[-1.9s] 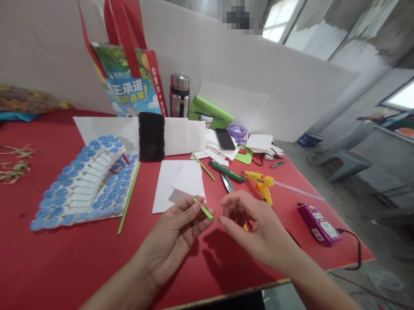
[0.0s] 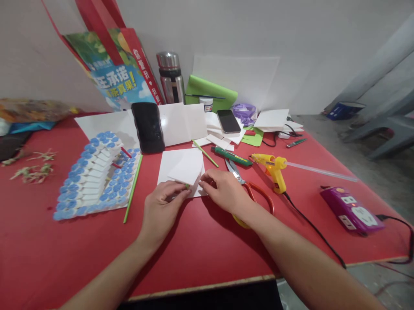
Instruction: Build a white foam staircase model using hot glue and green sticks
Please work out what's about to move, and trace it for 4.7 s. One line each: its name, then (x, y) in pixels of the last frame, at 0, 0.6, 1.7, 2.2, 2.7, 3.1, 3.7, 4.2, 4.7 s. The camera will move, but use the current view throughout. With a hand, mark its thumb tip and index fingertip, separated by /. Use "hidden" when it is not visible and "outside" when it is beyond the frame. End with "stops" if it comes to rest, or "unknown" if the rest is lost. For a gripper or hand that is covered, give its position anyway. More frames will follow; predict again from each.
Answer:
short green stick: (188, 187) (188, 187) (197, 197) (219, 190) (207, 175) (213, 183) stops
scissors with yellow and red handles: (243, 183) (243, 183) (243, 183) (241, 184) (261, 184) (240, 194) (234, 190) stops
left hand: (188, 190)/(190, 191) (188, 190)/(191, 191) (200, 201)/(202, 201) (225, 192)/(221, 192) (210, 178)/(214, 176) (213, 187)/(220, 189) (215, 185)/(216, 192) (211, 185)/(213, 197) (210, 186)/(214, 199)
right hand: (202, 182)/(203, 187) (200, 184)/(200, 187) (225, 197)/(236, 193) (252, 206)/(250, 196) (253, 208)/(256, 183) (233, 244)/(240, 187) (226, 238)/(233, 186) (224, 242)/(228, 187) (224, 235)/(228, 189)

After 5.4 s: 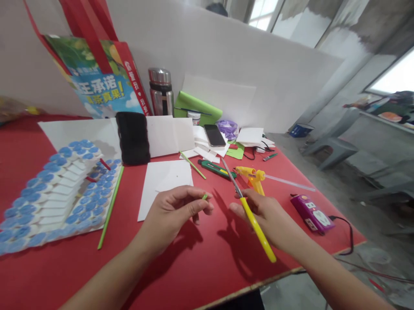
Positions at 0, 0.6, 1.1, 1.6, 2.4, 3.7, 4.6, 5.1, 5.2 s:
short green stick: (205, 197) (156, 208) (170, 203) (176, 202) hidden (173, 208) (165, 173) (169, 175) (169, 176)
scissors with yellow and red handles: (240, 195) (229, 203) (218, 201) stops
yellow hot glue gun: (254, 177) (254, 177) (254, 177) (254, 177) (254, 177) (254, 177) (221, 170) (213, 178) (213, 178)
left hand: (209, 199)/(209, 199) (159, 208)/(157, 206) (171, 205)/(172, 204) (178, 204)/(180, 206) (178, 202)/(184, 204) (176, 209)/(179, 211) (163, 176)/(170, 173) (162, 180)/(172, 172) (163, 180)/(173, 173)
right hand: (228, 204)/(234, 203) (228, 208)/(238, 211) (203, 199)/(206, 189) (186, 200)/(181, 183) (190, 198)/(183, 180) (245, 185)/(253, 191) (218, 176)/(209, 185) (211, 186)/(208, 200) (211, 186)/(209, 201)

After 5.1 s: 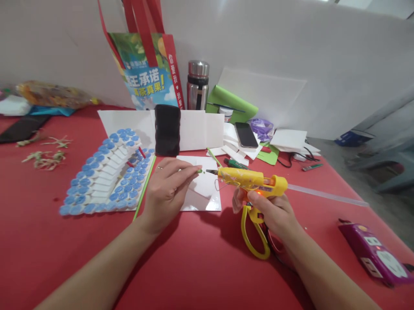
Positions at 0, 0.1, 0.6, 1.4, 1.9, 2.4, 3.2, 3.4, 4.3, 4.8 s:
short green stick: (200, 171) (200, 171) (200, 172) (201, 172) (201, 172) (200, 172) (201, 172) (201, 172) (193, 165) (212, 158)
yellow hot glue gun: (255, 183) (255, 184) (252, 184) (251, 184) (250, 183) (251, 182) (252, 182) (253, 182) (259, 184) (265, 197)
left hand: (193, 174)/(204, 168) (193, 174)/(204, 169) (194, 175)/(205, 171) (194, 175)/(205, 171) (196, 174)/(206, 172) (195, 175)/(205, 172) (196, 175)/(206, 172) (196, 176)/(205, 172) (196, 167)/(198, 165) (205, 151)/(209, 152)
right hand: (247, 191)/(240, 205) (246, 191)/(241, 207) (243, 192)/(239, 210) (242, 191)/(242, 214) (242, 190)/(241, 212) (242, 191)/(244, 212) (244, 190)/(246, 214) (243, 190)/(247, 215) (240, 195)/(244, 205) (244, 203)/(249, 210)

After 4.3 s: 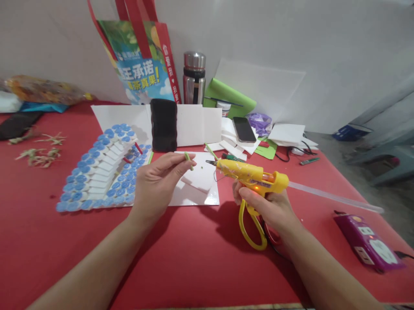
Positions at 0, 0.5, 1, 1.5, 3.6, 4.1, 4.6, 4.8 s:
short green stick: (189, 160) (209, 152) (207, 156) (208, 156) (206, 154) (211, 155) (209, 152) (217, 157)
yellow hot glue gun: (255, 178) (261, 190) (260, 190) (258, 189) (261, 186) (268, 188) (300, 157) (312, 175)
left hand: (192, 162)/(194, 160) (201, 146)/(205, 147) (202, 152)/(205, 152) (204, 153)/(207, 153) (202, 153)/(206, 152) (208, 154)/(211, 153) (214, 150)/(212, 150) (220, 156)/(219, 155)
right hand: (237, 188)/(240, 199) (240, 196)/(245, 203) (236, 196)/(244, 202) (236, 196)/(243, 199) (239, 193)/(246, 200) (247, 195)/(241, 198) (280, 162)/(274, 167) (298, 173)/(294, 181)

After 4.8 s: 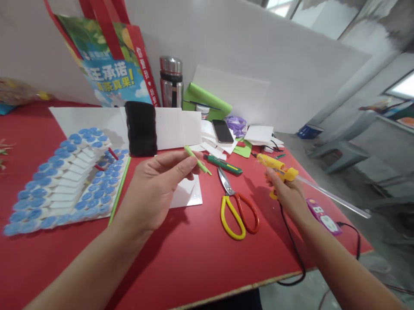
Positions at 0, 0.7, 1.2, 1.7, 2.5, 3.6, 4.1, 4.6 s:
short green stick: (195, 159) (171, 197) (173, 199) (179, 199) (183, 197) hidden hidden hidden
yellow hot glue gun: (278, 170) (272, 175) stops
left hand: (198, 158)/(197, 158) (174, 200)/(178, 202) (174, 203)/(179, 201) (180, 204)/(186, 200) (181, 200)/(189, 202) (184, 197)/(191, 199) (183, 197)/(190, 201) (183, 197)/(188, 202)
right hand: (268, 169)/(266, 176) (263, 180)/(269, 188) (218, 199)/(211, 184) (195, 190)/(186, 178) (195, 189)/(187, 180) (194, 190)/(182, 182) (195, 192)/(179, 190) (195, 192)/(178, 190)

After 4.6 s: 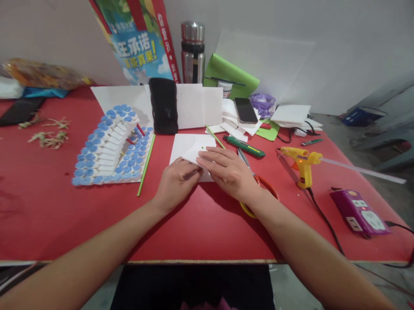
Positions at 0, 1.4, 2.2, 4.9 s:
white foam staircase model: (190, 152) (190, 152) (190, 152) (195, 164)
left hand: (200, 170)/(204, 176) (196, 171)/(203, 174) (185, 175)/(206, 161) unknown
right hand: (212, 167)/(196, 163) (211, 169)/(195, 164) (257, 149)/(246, 128) (224, 181)/(219, 179)

